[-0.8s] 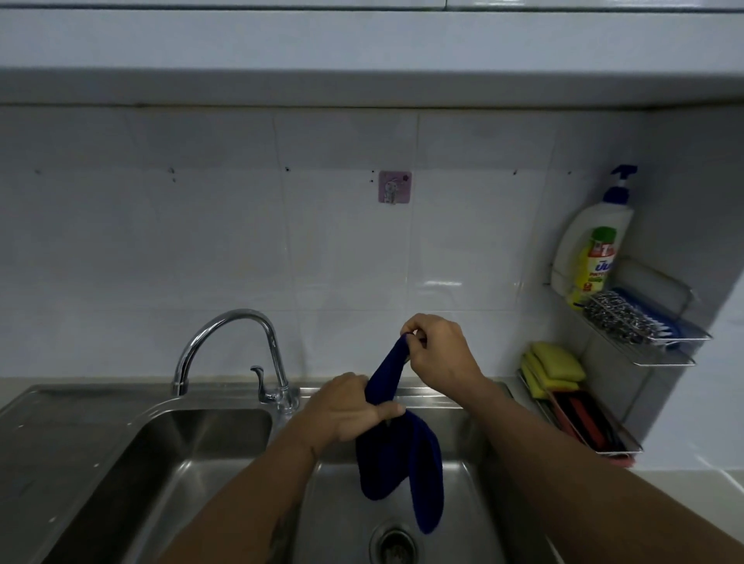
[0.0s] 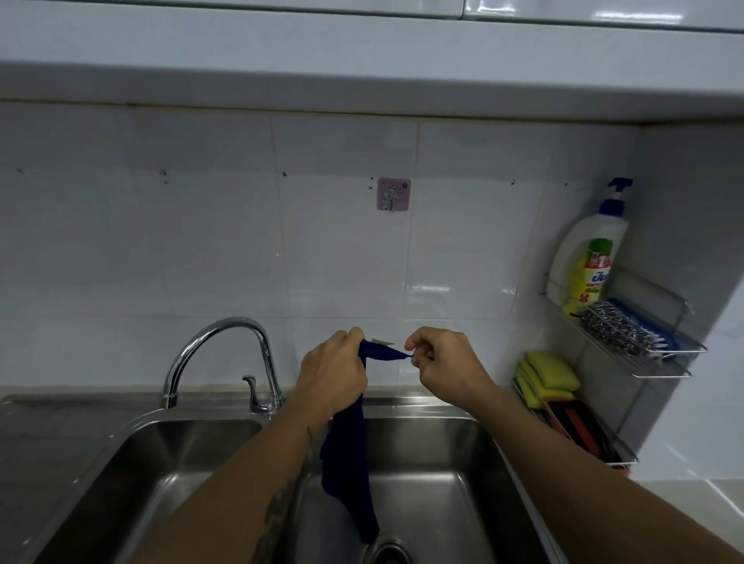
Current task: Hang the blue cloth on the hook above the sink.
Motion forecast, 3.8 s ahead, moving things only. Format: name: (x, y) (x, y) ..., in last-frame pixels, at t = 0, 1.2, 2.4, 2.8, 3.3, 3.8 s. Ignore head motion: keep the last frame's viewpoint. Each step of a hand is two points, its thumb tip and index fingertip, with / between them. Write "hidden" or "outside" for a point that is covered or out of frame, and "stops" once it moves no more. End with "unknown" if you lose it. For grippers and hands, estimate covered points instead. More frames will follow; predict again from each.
blue cloth: (349, 448) (351, 340) (355, 334) (374, 338) (386, 342) (380, 347)
left hand: (352, 350)/(358, 348) (341, 282)/(343, 257) (333, 309)/(336, 295) (346, 309)/(343, 313) (340, 295)/(331, 302) (333, 301)/(333, 309)
right hand: (423, 360)/(407, 351) (409, 225)/(413, 210) (385, 270)/(385, 274) (402, 289)/(402, 288) (421, 297)/(438, 304) (439, 316)/(445, 323)

